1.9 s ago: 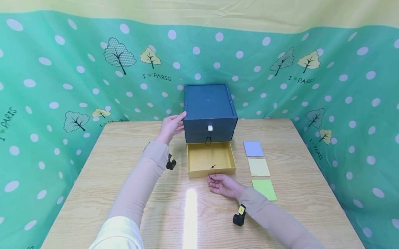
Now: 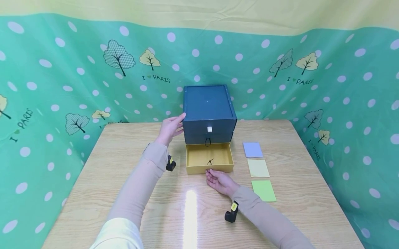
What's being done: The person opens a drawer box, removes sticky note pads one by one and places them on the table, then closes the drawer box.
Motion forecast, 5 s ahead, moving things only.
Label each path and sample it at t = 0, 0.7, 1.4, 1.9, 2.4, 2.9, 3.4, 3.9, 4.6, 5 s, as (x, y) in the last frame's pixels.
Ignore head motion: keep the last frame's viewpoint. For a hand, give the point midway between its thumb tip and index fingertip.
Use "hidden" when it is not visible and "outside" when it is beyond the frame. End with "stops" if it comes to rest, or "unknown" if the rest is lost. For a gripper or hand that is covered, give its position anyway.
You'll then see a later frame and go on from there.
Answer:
yellow drawer with black pull loop: (209, 160) (209, 159) (208, 157) (208, 156) (208, 155) (208, 154) (209, 153) (209, 152) stops
right hand: (206, 171) (205, 168) (205, 164) (205, 162) (205, 160) (205, 159) (205, 157) (205, 155) (205, 152) (204, 150)

